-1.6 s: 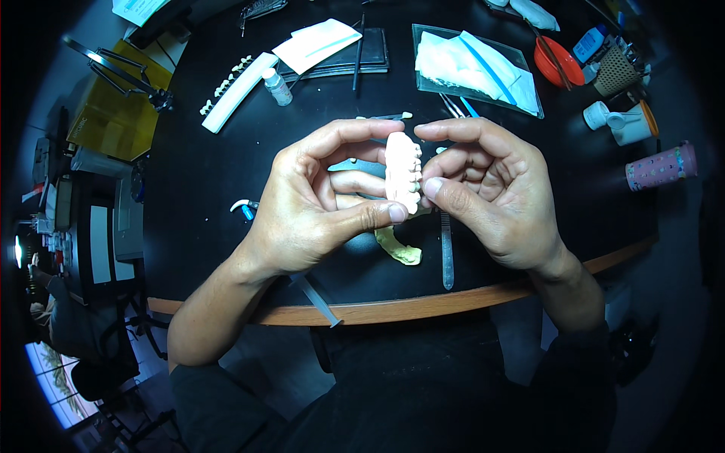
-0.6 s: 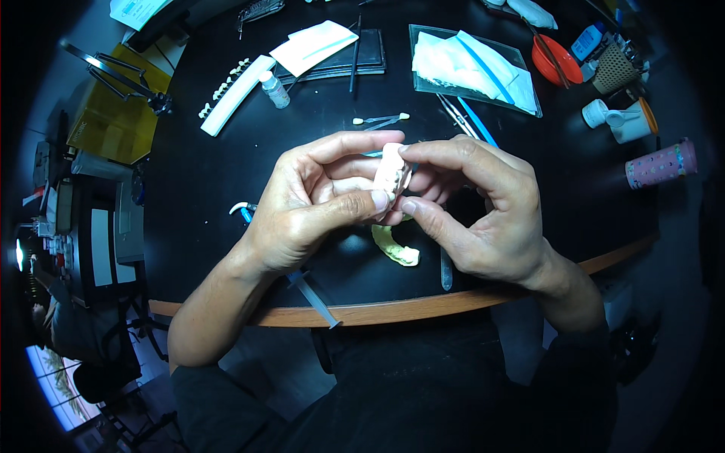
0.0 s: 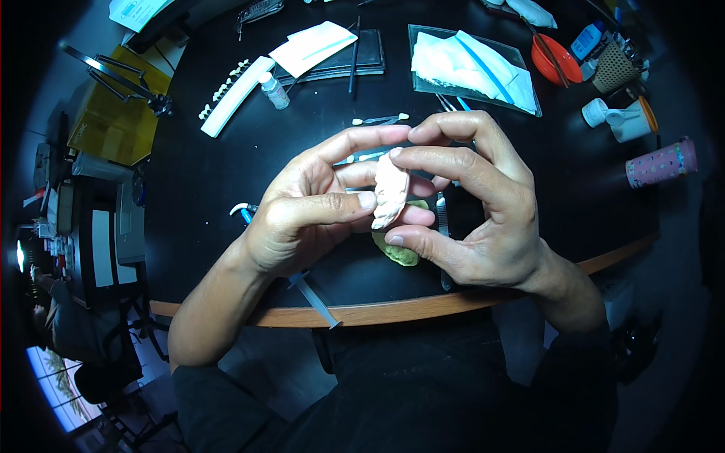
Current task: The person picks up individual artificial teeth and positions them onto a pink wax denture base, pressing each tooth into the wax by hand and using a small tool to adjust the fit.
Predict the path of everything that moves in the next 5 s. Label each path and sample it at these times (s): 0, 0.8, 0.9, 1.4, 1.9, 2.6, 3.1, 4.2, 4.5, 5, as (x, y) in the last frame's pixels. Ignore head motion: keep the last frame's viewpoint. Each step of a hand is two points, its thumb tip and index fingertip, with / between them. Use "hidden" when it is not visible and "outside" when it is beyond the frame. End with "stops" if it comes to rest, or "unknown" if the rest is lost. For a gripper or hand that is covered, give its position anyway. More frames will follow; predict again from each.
pink dental arch model: (390, 190) (397, 179) (396, 179) (400, 179) (398, 182) (396, 180) (392, 180) (332, 145) (305, 126) (319, 140)
left hand: (372, 201)/(406, 132) (380, 206)/(404, 133) (381, 204)/(403, 134) (385, 208)/(399, 132) (385, 212)/(405, 134) (388, 210)/(404, 131) (380, 208)/(399, 122) (347, 155)/(345, 125) (314, 132)/(315, 103) (326, 150)/(331, 115)
right hand: (400, 232)/(399, 161) (396, 228)/(387, 199) (397, 229)/(391, 203) (399, 227)/(393, 201) (400, 229)/(399, 210) (403, 228)/(401, 212) (404, 231)/(419, 218) (452, 143)/(451, 136) (434, 141)/(423, 120) (418, 146)/(402, 116)

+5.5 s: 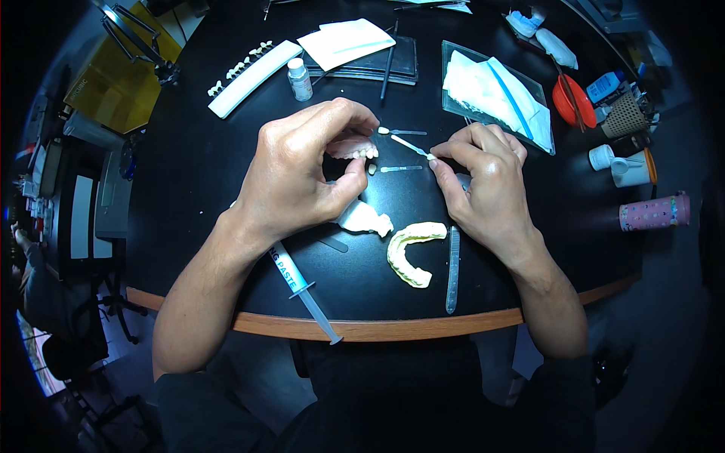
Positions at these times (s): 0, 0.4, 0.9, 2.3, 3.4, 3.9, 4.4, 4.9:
pink dental arch model: (351, 148) (358, 148) (388, 175) (387, 184) (371, 164) (345, 132) (357, 145) (363, 154)
tooth shade tab with thin handle: (412, 147) (432, 151) (440, 195) (422, 196) (438, 177) (446, 186) hidden hidden
small artificial tooth crown: hidden (370, 155) (401, 184) (404, 193) hidden hidden (370, 149) (378, 160)
left hand: (357, 159)/(371, 124) (362, 157)/(375, 124) (387, 187)/(399, 141) (395, 196)/(401, 133) (379, 175)/(381, 121) (355, 139)/(356, 97) (363, 154)/(369, 108) (370, 166)/(374, 116)
right hand: (439, 164)/(440, 157) (460, 160)/(461, 155) (455, 180)/(454, 169) (425, 197)/(421, 188) (443, 179)/(444, 176) (425, 172)/(414, 160) (412, 185)/(402, 180) (416, 170)/(417, 164)

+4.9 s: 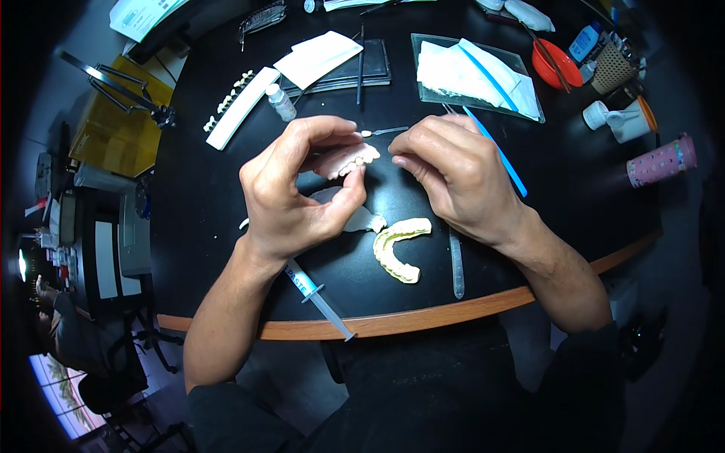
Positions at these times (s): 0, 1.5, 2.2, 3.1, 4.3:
pink dental arch model: (344, 160) (363, 183) (367, 178) (366, 172) (341, 159)
tooth shade tab with thin handle: hidden (397, 180) (418, 191) (403, 177) (410, 171)
small artificial tooth crown: (359, 162) hidden hidden (381, 176) (353, 152)
left hand: (354, 169)/(345, 123) (386, 188)/(362, 128) (378, 184)/(372, 153) (373, 178)/(342, 93) (343, 160)/(344, 147)
right hand: (400, 165)/(400, 158) (396, 192)/(393, 182) (411, 178)/(395, 169) (404, 188)/(402, 181) (414, 176)/(412, 170)

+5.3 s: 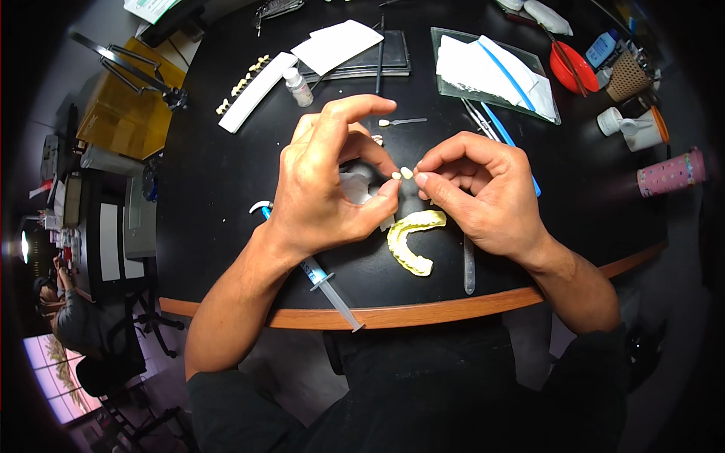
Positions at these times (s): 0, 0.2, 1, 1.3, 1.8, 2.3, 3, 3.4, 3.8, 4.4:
left hand: (386, 176)/(385, 101) (384, 180)/(391, 104) (380, 185)/(404, 111) (379, 184)/(403, 112) (380, 185)/(404, 115) (377, 188)/(406, 119) (377, 186)/(405, 121) (377, 184)/(397, 121) (376, 185)/(393, 122) (378, 185)/(407, 119)
right hand: (421, 180)/(419, 173) (421, 181)/(419, 176) (424, 184)/(420, 177) (425, 183)/(421, 176) (426, 183)/(422, 177) (425, 184)/(420, 177) (433, 174)/(429, 173) (435, 179)/(430, 177) (428, 187)/(422, 182) (420, 191)/(412, 182)

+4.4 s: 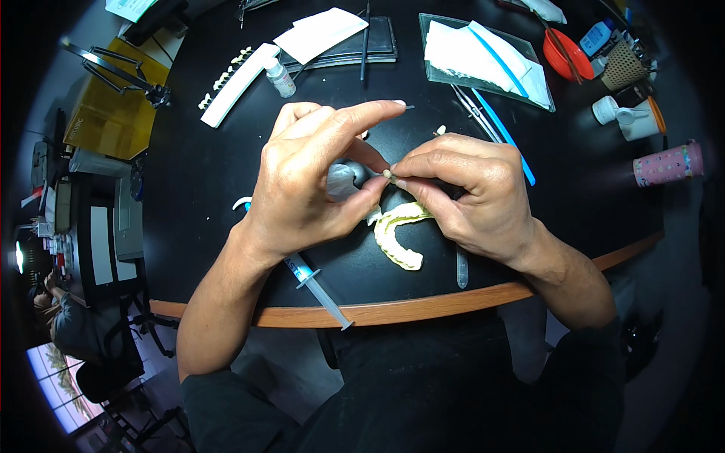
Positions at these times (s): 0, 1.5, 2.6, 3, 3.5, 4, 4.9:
small artificial tooth crown: (386, 173) (395, 173) stops
left hand: (364, 176)/(393, 105) (375, 174)/(381, 76) (376, 174)/(376, 72) (379, 173)/(374, 74) (377, 173)/(373, 68) (377, 172)/(376, 70) (372, 175)/(382, 78)

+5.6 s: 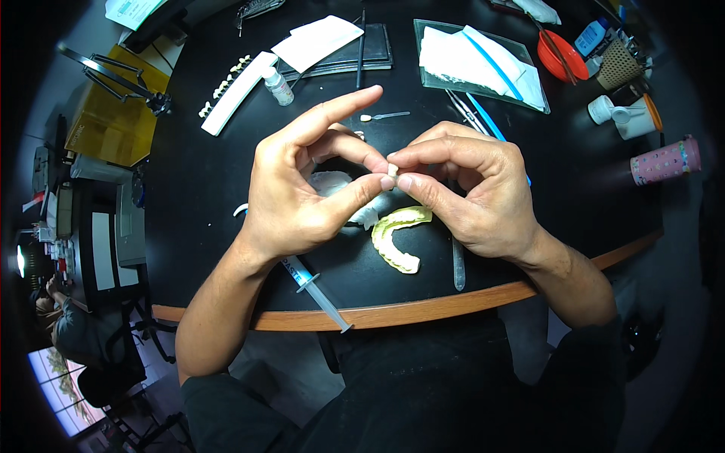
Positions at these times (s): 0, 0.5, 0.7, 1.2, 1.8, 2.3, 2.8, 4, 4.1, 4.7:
left hand: (386, 184)/(376, 91) (391, 184)/(386, 104) (390, 185)/(390, 109) (390, 187)/(390, 119) (391, 188)/(392, 120) (390, 190)/(391, 123) (392, 194)/(395, 132) (392, 189)/(395, 127) (390, 186)/(396, 133) (387, 182)/(395, 159)

